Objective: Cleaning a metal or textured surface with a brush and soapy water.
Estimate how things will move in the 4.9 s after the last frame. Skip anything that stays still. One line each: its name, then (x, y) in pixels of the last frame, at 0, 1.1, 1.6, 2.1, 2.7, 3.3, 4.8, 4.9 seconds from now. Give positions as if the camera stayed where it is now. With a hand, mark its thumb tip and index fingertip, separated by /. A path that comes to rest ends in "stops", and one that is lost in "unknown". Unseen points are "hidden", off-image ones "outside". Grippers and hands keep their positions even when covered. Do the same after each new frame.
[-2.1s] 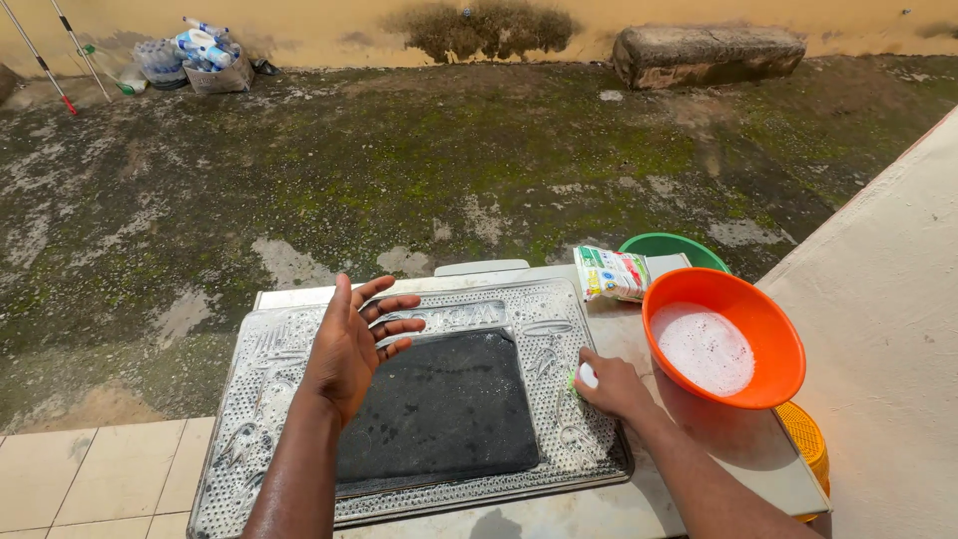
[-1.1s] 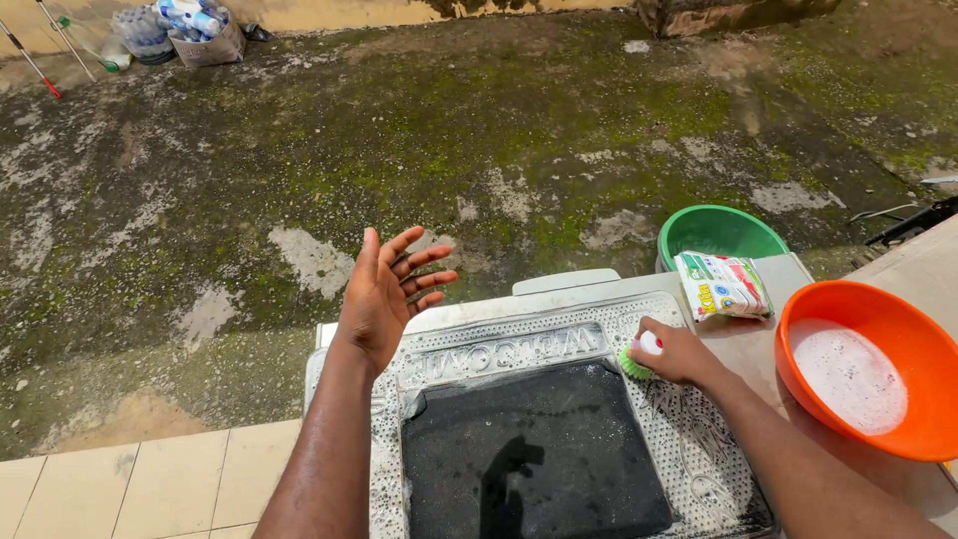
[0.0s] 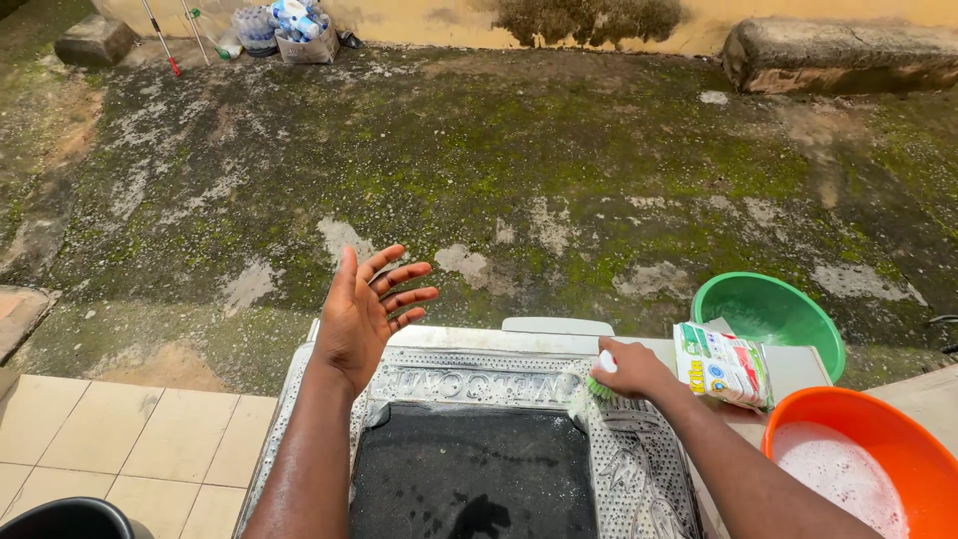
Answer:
pink and white scrub brush with green bristles: (603, 373) (419, 371) (396, 373) (533, 364) (495, 372) (409, 377) (538, 376) (486, 380)
left hand: (345, 245)/(401, 247) (168, 261)/(252, 265) (122, 276)/(212, 278) (121, 278)/(209, 281) (207, 253)/(276, 259) (193, 262)/(268, 268) (237, 276)/(306, 276) (246, 279)/(314, 279)
right hand: (593, 375)/(601, 347) (404, 377)/(421, 358) (380, 377)/(401, 355) (518, 361)/(545, 343) (477, 371)/(503, 349) (399, 378)/(419, 359) (524, 374)/(546, 360) (471, 381)/(492, 365)

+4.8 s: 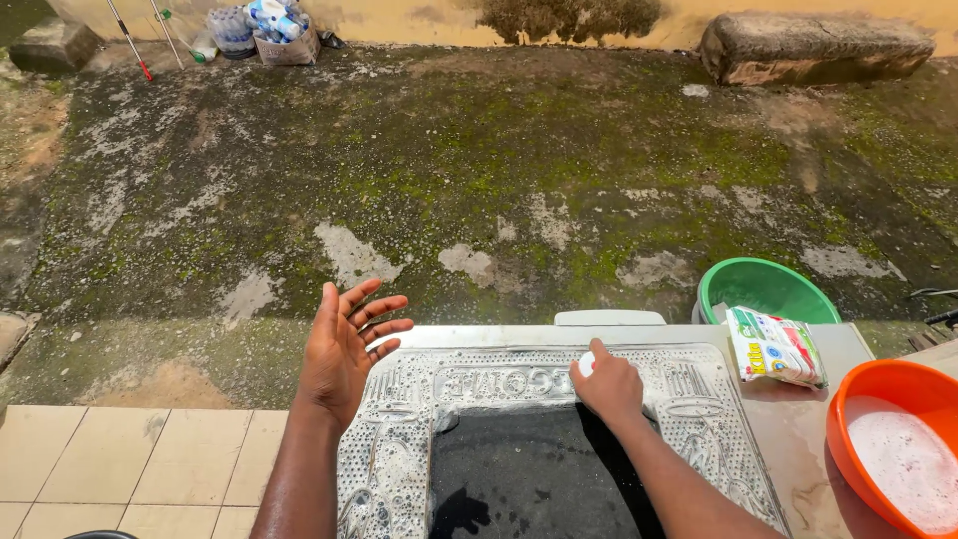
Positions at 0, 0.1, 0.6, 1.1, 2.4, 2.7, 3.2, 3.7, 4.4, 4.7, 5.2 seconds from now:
pink and white scrub brush with green bristles: (585, 367) (536, 376) (619, 361) (493, 381) (596, 352) (437, 381) (596, 358) (451, 382) (610, 365) (496, 365) (442, 353)
left hand: (326, 287)/(378, 284) (338, 289)/(387, 286) (321, 287)/(373, 286) (274, 289)/(334, 288) (229, 284)/(302, 281) (236, 283)/(308, 279) (246, 266)/(318, 263) (219, 247)/(304, 232) (257, 284)/(330, 261) (382, 298)/(409, 291) (461, 335)/(438, 321)
right hand: (572, 366)/(590, 351) (523, 378)/(540, 360) (609, 358)/(627, 341) (481, 384)/(494, 362) (581, 350)/(604, 334) (423, 383)/(442, 368) (578, 355)/(601, 345) (439, 384)/(457, 364) (595, 361)/(623, 349) (478, 365)/(505, 354) (447, 367)/(442, 333)

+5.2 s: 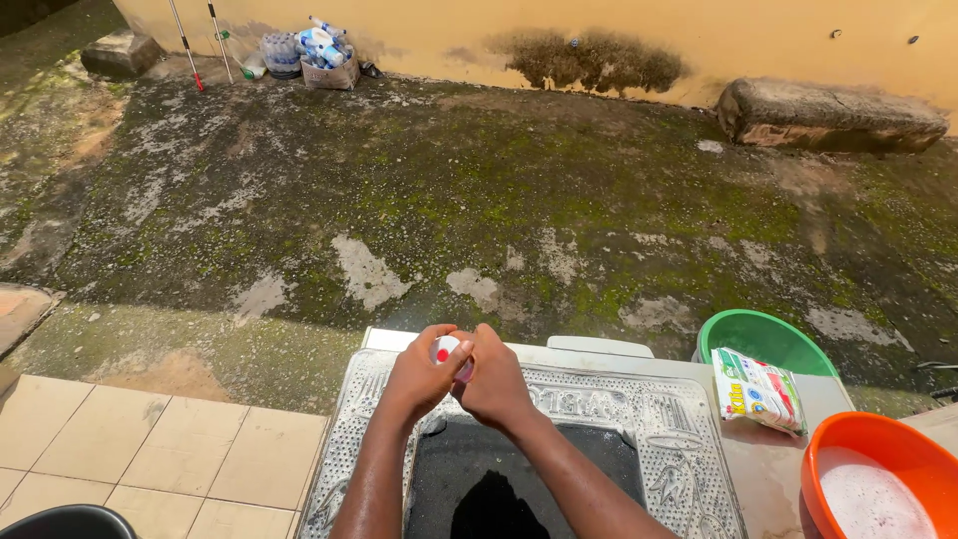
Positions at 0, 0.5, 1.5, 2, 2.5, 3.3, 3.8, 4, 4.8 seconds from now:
pink and white scrub brush with green bristles: (451, 356) (389, 348) (398, 361) (441, 359) (429, 372) (476, 366) (600, 369) (604, 344) (516, 302)
left hand: (470, 341)/(450, 327) (398, 339)/(376, 338) (417, 352)/(406, 348) (453, 353)/(448, 346) (447, 366)/(445, 359) (497, 364)/(493, 354) (616, 359)/(603, 352) (609, 330)/(585, 324) (516, 299)/(498, 274)
right hand: (453, 370)/(453, 337) (501, 345)/(502, 315) (676, 361)/(680, 332) (696, 344)/(696, 315) (735, 345)/(738, 315) (817, 380)/(824, 348) (872, 421)/(880, 385) (834, 415)/(838, 381) (542, 322)/(554, 274)

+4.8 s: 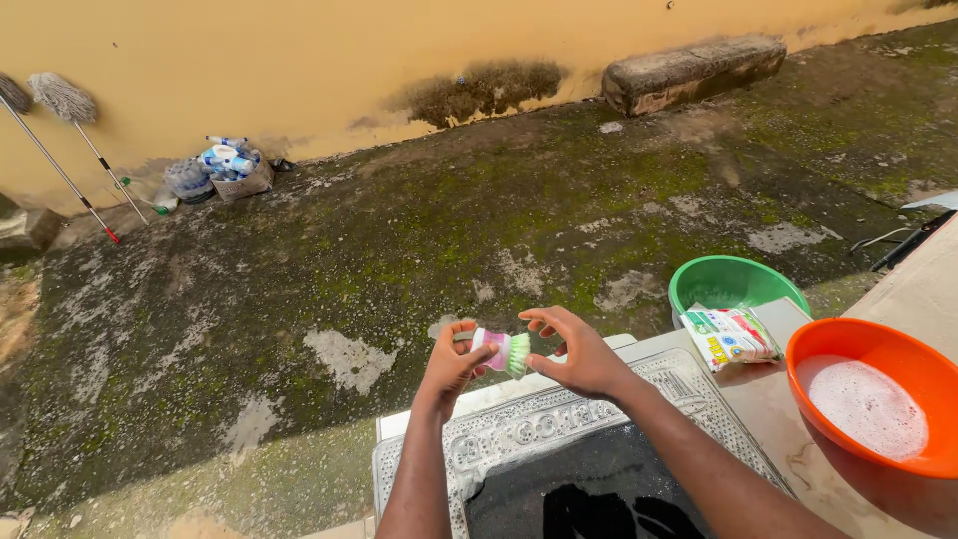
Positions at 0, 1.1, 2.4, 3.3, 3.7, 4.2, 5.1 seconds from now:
pink and white scrub brush with green bristles: (498, 350) (523, 341) (870, 394) (870, 395) (848, 401) (781, 370) (611, 476)
left hand: (498, 349)/(474, 329) (526, 347)/(491, 311) (602, 302)/(594, 305) (587, 287)/(599, 257) (579, 300)/(596, 271) (476, 347)/(508, 305) (302, 445)/(366, 416)
right hand: (528, 363)/(522, 316) (533, 378)/(526, 317) (870, 401)/(865, 368) (868, 402)/(872, 374) (873, 387)/(856, 382) (801, 345)/(787, 358) (601, 468)/(615, 445)

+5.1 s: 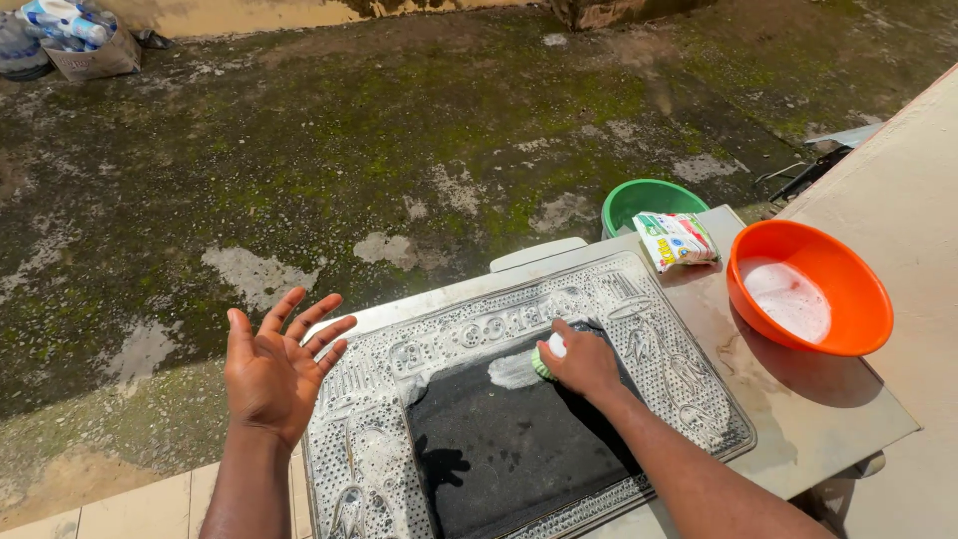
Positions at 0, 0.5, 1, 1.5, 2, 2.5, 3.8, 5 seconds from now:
pink and white scrub brush with green bristles: (549, 353) (450, 382) (564, 329) (476, 358) (446, 363) (612, 324) (420, 373) (481, 330)
left hand: (227, 310)/(302, 289) (144, 327)/(233, 303) (126, 306)/(217, 284) (105, 299)/(199, 279) (91, 309)/(190, 286) (157, 289)/(244, 274) (161, 292)/(248, 268) (116, 296)/(208, 276)
right hand: (541, 346)/(554, 327) (440, 381)/(452, 366) (552, 323)/(570, 319) (465, 350)/(482, 342) (438, 358)/(454, 348) (602, 315)/(624, 305) (414, 373)/(426, 358) (469, 324)/(488, 305)

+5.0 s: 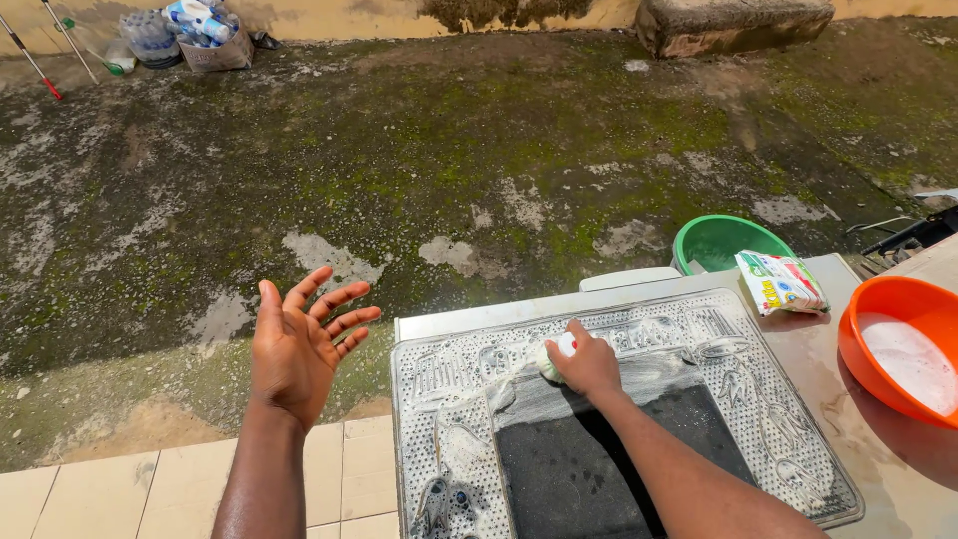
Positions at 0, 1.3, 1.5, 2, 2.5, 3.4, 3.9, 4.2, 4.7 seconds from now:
pink and white scrub brush with green bristles: (558, 353) (673, 330) (683, 319) (727, 270) (747, 257) (728, 249) (682, 297) (632, 297) (553, 291)
left hand: (264, 280)/(332, 269) (370, 266)/(421, 248) (427, 259)/(476, 234) (515, 280)/(555, 216) (563, 312)/(595, 244) (501, 313)/(546, 252) (541, 307)/(570, 274) (601, 310)/(594, 280) (555, 305)/(537, 282)
right hand: (548, 346)/(566, 329) (672, 331)/(690, 333) (687, 319)/(692, 321) (755, 269)/(729, 272) (784, 256)/(743, 258) (754, 255)/(738, 258) (706, 314)/(698, 305) (643, 324)/(650, 312) (675, 310)/(670, 300)

